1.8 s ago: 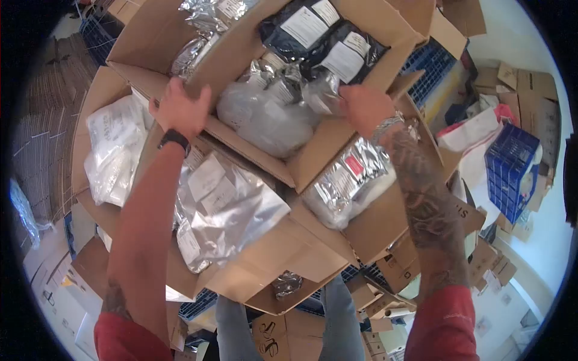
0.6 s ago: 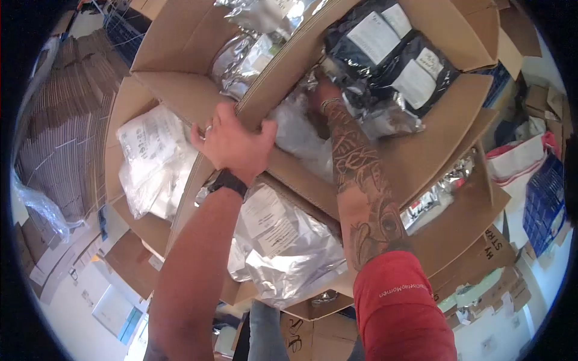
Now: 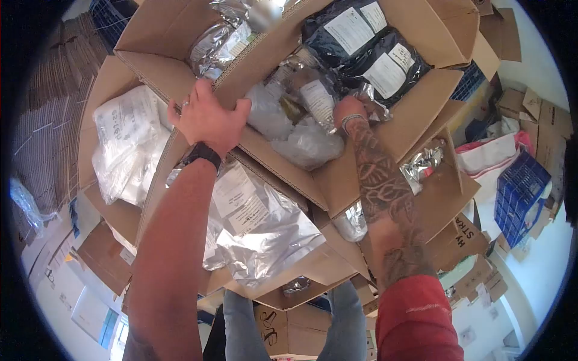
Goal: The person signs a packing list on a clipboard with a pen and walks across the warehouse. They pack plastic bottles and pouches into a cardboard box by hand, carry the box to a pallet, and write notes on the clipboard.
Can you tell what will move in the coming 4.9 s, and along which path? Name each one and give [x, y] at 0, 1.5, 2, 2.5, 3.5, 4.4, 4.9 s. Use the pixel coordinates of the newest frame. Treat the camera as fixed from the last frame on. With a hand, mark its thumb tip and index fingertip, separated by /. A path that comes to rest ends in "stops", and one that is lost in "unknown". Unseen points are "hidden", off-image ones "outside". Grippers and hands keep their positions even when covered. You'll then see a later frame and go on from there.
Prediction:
silver foil pouch with white label: [370, 105] [354, 341] [289, 323] [270, 327] [256, 326] outside outside
silver foil pouch with red label: [352, 219] [352, 219] [352, 219] [352, 219] [367, 200] [379, 353] [380, 359]
left hand: [240, 101]/[209, 86] [321, 335]/[316, 300] [287, 320]/[284, 318] [268, 328]/[265, 327] [257, 331]/[255, 329] outside/[202, 359] outside
right hand: [337, 107]/[342, 106] [378, 345]/[379, 340] [367, 230]/[373, 229] [364, 208]/[366, 209] [360, 205]/[363, 204] [414, 340]/[419, 331] [401, 351]/[409, 342]

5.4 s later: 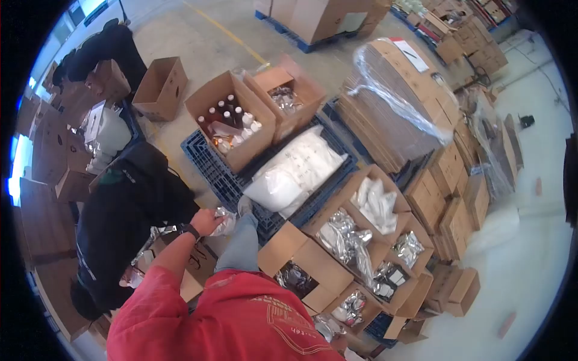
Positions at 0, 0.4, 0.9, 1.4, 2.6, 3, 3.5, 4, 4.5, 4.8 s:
silver foil pouch with white label: [223, 221] [196, 173] [168, 174] [149, 161] [135, 57] [151, 65] [177, 18] outside outside outside
silver foil pouch with red label: [327, 327] [339, 272] [318, 207] [307, 181] [248, 49] [240, 38] [251, 13] outside outside outside
left hand: [224, 220]/[217, 219] [192, 164]/[188, 170] [160, 164]/[158, 171] [139, 148]/[139, 155] [133, 49]/[130, 54] [151, 57]/[149, 61] [177, 11]/[173, 16] outside outside outside
right hand: [336, 334]/[335, 336] [359, 263]/[359, 269] [330, 199]/[333, 205] [311, 170]/[316, 176] [250, 32]/[256, 39] [244, 29]/[249, 33] [243, 11]/[245, 15] outside/[250, 3] outside outside

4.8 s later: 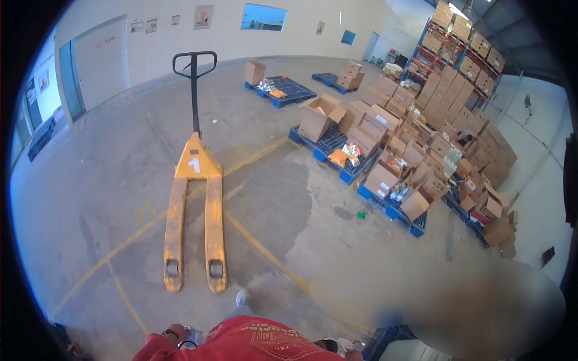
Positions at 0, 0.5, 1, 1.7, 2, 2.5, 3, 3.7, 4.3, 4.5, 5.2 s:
silver foil pouch with white label: [192, 336] [195, 218] [210, 194] [220, 118] [225, 106] [237, 81] [269, 83] [276, 94] stops
silver foil pouch with red label: [348, 346] [332, 258] [313, 176] [299, 130] [294, 110] [286, 98] [287, 89] [286, 97] stops
left hand: [189, 330]/[181, 331] [196, 213]/[190, 220] [209, 186]/[204, 191] [219, 116]/[217, 117] [225, 103]/[222, 105] [238, 80]/[236, 81] [268, 80]/[266, 82] [267, 93]/[265, 96] [277, 48]/[278, 50] [274, 50]/[273, 51] [262, 58]/[263, 58]
right hand: [340, 346]/[342, 347] [328, 257]/[330, 263] [317, 173]/[319, 179] [296, 122]/[298, 126] [294, 103]/[296, 108] [288, 93]/[289, 96] [289, 86]/[290, 89] [281, 94]/[282, 96] [275, 85]/[275, 86] [270, 85]/[271, 87] [266, 90]/[267, 91]

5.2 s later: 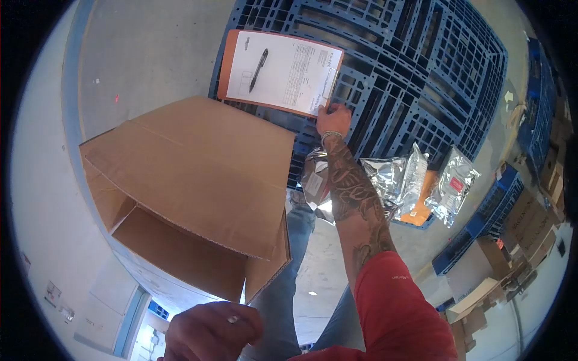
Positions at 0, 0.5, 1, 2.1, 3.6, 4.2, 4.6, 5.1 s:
left hand: [119, 350]/[145, 358] [161, 347]/[198, 320] [162, 337]/[199, 310] unknown
right hand: [323, 108]/[334, 107] [314, 117]/[325, 121] [309, 114]/[321, 119] [541, 284]/[541, 267] unknown

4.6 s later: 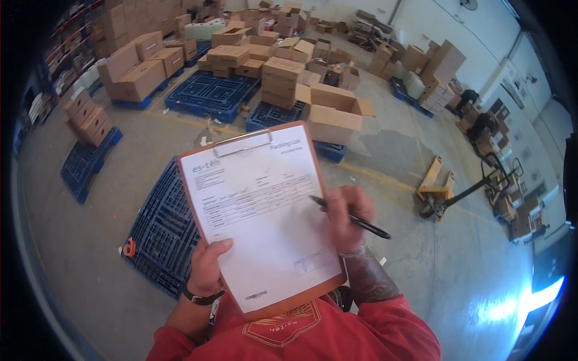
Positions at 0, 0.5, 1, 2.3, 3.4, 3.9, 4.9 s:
orange clipboard with packing list: [262, 219] [303, 216] [291, 214] [293, 201] [291, 199] [289, 199] [284, 194]
black pen: [351, 218] [333, 236] [327, 255] [333, 252] [335, 252] [334, 253] [336, 249]
left hand: [226, 243]/[231, 215] [294, 247]/[304, 232] [291, 255]/[302, 239] [290, 253]/[301, 242] [289, 257]/[298, 237] [287, 258]/[294, 235] [282, 260]/[291, 235]
right hand: [327, 193]/[333, 208] [315, 227]/[319, 216] [306, 243]/[304, 237] [293, 233]/[318, 246] [302, 230]/[322, 242] [300, 230]/[322, 243] [298, 228]/[324, 242]

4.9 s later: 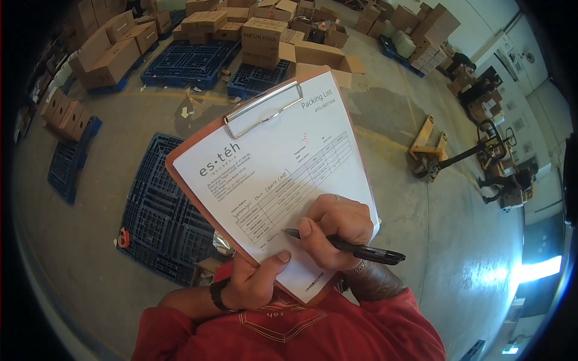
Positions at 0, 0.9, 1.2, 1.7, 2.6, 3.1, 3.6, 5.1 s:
orange clipboard with packing list: [277, 179] [275, 177] [276, 177] [276, 177] [273, 175] [273, 171] [270, 168] [275, 166]
black pen: [346, 246] [346, 243] [350, 242] [355, 240] [355, 237] [355, 230] hidden [364, 222]
left hand: [282, 258]/[290, 227] [281, 254]/[285, 223] [280, 256]/[286, 224] [279, 260]/[287, 226] [279, 257]/[287, 229] [276, 255]/[282, 220] [272, 250]/[281, 224] [270, 257]/[278, 220]

